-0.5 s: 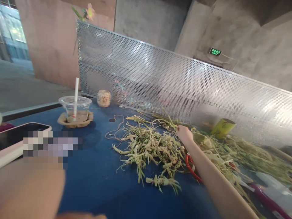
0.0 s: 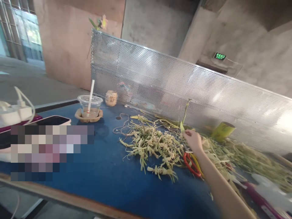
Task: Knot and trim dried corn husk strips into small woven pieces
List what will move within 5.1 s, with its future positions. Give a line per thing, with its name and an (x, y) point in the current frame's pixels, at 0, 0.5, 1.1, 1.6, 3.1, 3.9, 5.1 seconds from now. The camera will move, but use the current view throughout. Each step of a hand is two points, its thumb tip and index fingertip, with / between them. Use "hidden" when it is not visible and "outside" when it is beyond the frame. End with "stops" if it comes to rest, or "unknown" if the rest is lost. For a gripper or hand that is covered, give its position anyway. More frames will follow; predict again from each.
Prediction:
broad green corn husk leaf: (182, 127) (178, 128) (169, 144) (169, 140) (169, 136) (167, 147) (163, 141)
right hand: (183, 132)/(182, 134) (175, 137)/(172, 134) (169, 141)/(171, 148) (172, 140)/(167, 142) (180, 139)/(176, 140) (170, 148)/(170, 153) (187, 150)/(188, 150)

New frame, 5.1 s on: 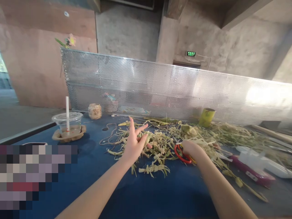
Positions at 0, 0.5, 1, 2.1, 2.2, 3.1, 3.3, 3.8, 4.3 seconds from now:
broad green corn husk leaf: (147, 139) (146, 129) (137, 123) (142, 130) (143, 130) (146, 134) (151, 131) (146, 124) (126, 130)
scissors with red and yellow handles: (182, 151) (181, 152) (182, 130) (166, 144) (166, 145) (165, 146) (169, 142) (180, 144) (185, 151)
left hand: (147, 134)/(131, 117) (150, 137)/(126, 119) (138, 129)/(125, 119) unknown
right hand: (177, 143)/(179, 143) (186, 157)/(184, 155) (177, 129)/(187, 127) (160, 146)/(164, 147) (159, 145)/(165, 147) (161, 143)/(166, 152) (164, 137)/(169, 149) (171, 138)/(180, 143) (150, 161)/(157, 162)

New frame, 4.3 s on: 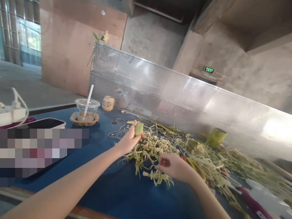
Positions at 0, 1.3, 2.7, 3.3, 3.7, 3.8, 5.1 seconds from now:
broad green corn husk leaf: (139, 129) (133, 124) (127, 119) (142, 135) (148, 142) (151, 140) (153, 146)
left hand: (141, 134)/(137, 120) (137, 129)/(131, 117) (134, 124)/(128, 115) (146, 142)/(139, 122) (152, 153)/(143, 129) (150, 147)/(142, 126) (145, 147)/(141, 129)
right hand: (157, 166)/(163, 169) (157, 156)/(153, 144) (166, 127)/(160, 121) (144, 139)/(141, 140) (150, 142)/(153, 140) (154, 141)/(157, 138) (159, 139)/(160, 139)

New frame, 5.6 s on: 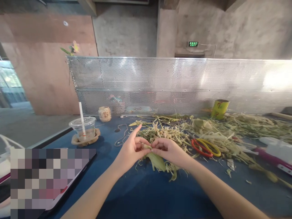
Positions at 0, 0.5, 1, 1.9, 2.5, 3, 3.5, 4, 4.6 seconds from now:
broad green corn husk leaf: (156, 160) (154, 160) (159, 163) (156, 168) (157, 165) (157, 164) (155, 164) (155, 165) (156, 161)
left hand: (151, 148)/(141, 124) (151, 147)/(138, 126) (150, 144)/(131, 121) (150, 152)/(153, 133) (149, 147)/(133, 123) (153, 150)/(135, 123) (148, 150)/(138, 122) (151, 152)/(152, 134) (150, 149)/(136, 123)
right hand: (151, 150)/(153, 152) (152, 149)/(153, 153) (152, 147)/(155, 151) (153, 151)/(156, 152) (155, 147)/(159, 149) (154, 150)/(154, 156) (152, 151)/(156, 158) (151, 148)/(155, 156) (155, 150)/(156, 156)

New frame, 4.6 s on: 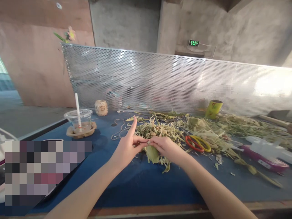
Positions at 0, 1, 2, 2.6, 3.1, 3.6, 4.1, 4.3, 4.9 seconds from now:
broad green corn husk leaf: (152, 153) (154, 153) (154, 154) (154, 153) (157, 152) (153, 140) (154, 156) (152, 158) (158, 158)
left hand: (147, 143)/(134, 117) (146, 146)/(143, 122) (147, 144)/(133, 117) (147, 145)/(145, 120) (149, 140)/(133, 122) (147, 136)/(141, 126) (149, 142)/(139, 120) (150, 144)/(141, 120) (150, 147)/(141, 120)
right hand: (151, 144)/(151, 149) (155, 149)/(152, 151) (152, 145)/(153, 146) (155, 145)/(154, 149) (153, 143)/(158, 148) (154, 139)/(153, 138) (151, 142)/(148, 135) (151, 142)/(155, 126) (150, 144)/(149, 144)

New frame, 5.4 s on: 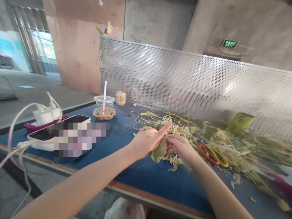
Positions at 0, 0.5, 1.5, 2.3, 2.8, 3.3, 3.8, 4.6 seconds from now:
broad green corn husk leaf: (159, 150) (165, 156) (168, 159) (162, 158) (165, 159) (160, 150) (167, 160) (161, 157)
left hand: (160, 140)/(169, 124) (162, 141)/(155, 117) (160, 144)/(152, 117) (162, 143)/(154, 114) (160, 145)/(157, 117) (160, 144)/(174, 131) (163, 148)/(155, 124) (162, 146)/(157, 119)
right hand: (164, 137)/(162, 143) (163, 141)/(162, 145) (164, 145)/(164, 151) (162, 144)/(163, 148) (165, 145)/(165, 150) (164, 137)/(163, 145) (164, 146)/(166, 153) (162, 145)/(165, 151)

